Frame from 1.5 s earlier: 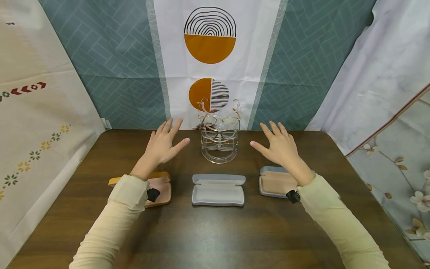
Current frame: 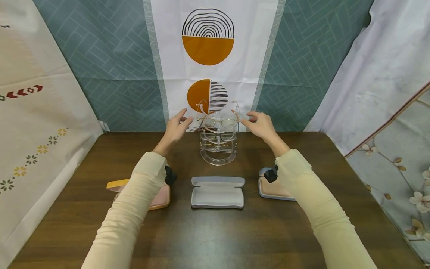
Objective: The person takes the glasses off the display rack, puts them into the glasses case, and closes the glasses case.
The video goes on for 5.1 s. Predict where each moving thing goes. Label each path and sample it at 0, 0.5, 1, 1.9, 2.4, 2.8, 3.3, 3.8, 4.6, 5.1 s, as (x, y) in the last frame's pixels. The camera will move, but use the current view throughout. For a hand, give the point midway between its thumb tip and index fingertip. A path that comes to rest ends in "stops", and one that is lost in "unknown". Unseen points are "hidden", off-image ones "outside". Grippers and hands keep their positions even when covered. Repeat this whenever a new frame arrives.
thin gold wire-frame glasses: (218, 122) (218, 122) (219, 121) (219, 121) (219, 123) (220, 127) (220, 133) (219, 137) (219, 146) (218, 151)
left hand: (187, 112) (194, 115) (195, 115) (196, 113) (195, 115) (195, 119) (194, 125) (193, 130) (192, 137) (191, 142)
right hand: (242, 117) (237, 119) (235, 120) (237, 119) (238, 121) (239, 125) (240, 131) (239, 136) (240, 145) (241, 151)

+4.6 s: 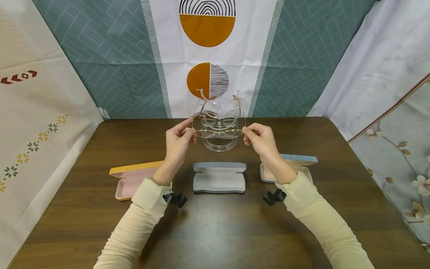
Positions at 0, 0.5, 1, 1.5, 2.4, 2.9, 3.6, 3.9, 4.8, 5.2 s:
thin gold wire-frame glasses: (219, 132) (219, 138) (219, 144) (219, 146) stops
left hand: (192, 124) (191, 129) (191, 135) (192, 138) (195, 143) (196, 145) (196, 144) stops
right hand: (242, 131) (242, 137) (242, 143) (242, 145) (243, 144) (243, 144) (242, 145) (242, 145) (243, 138) (241, 138)

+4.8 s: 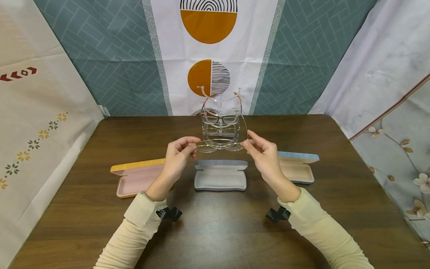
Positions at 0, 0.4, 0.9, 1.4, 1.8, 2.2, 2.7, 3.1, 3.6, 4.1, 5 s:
left hand: (195, 143) (194, 143) (194, 142) (194, 141) (193, 142) (192, 142) (192, 141) (192, 141) (193, 142) (195, 145) (200, 155)
right hand: (244, 136) (242, 137) (242, 138) (241, 139) (240, 140) (238, 142) (238, 143) (237, 144) stops

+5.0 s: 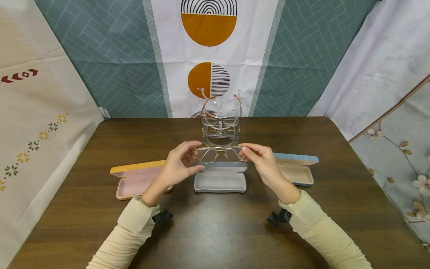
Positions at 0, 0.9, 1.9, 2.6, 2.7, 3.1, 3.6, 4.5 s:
thin gold wire-frame glasses: (220, 153) (214, 160) (191, 169) (180, 173) (179, 174) (175, 176) (170, 177) (154, 180)
left hand: (200, 157) (196, 163) (173, 172) (163, 176) (162, 177) (157, 179) (150, 181) (136, 184)
right hand: (239, 147) (232, 155) (210, 164) (201, 173) (199, 175) (196, 178) (189, 179) (175, 179)

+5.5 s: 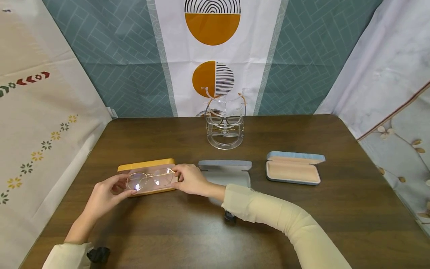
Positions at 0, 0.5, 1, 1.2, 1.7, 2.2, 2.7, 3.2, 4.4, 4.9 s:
left hand: (130, 186) (129, 187) (131, 185) (131, 185) (132, 186) (129, 185) (124, 182) (114, 170) (122, 167) (122, 171)
right hand: (169, 178) (166, 181) (167, 183) (167, 183) (166, 182) (169, 179) (171, 168) (171, 161) (169, 164) (169, 167)

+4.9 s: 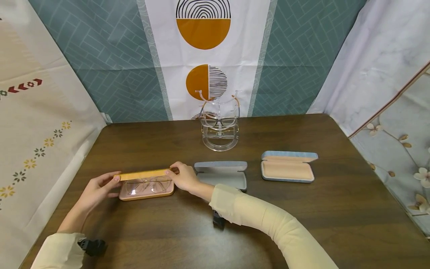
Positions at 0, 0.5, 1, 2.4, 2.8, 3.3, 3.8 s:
left hand: (117, 176) (116, 179) (117, 181) (117, 178) (123, 176) (131, 172) (145, 163)
right hand: (165, 170) (165, 173) (164, 175) (165, 179) (168, 179) (176, 172) (188, 161)

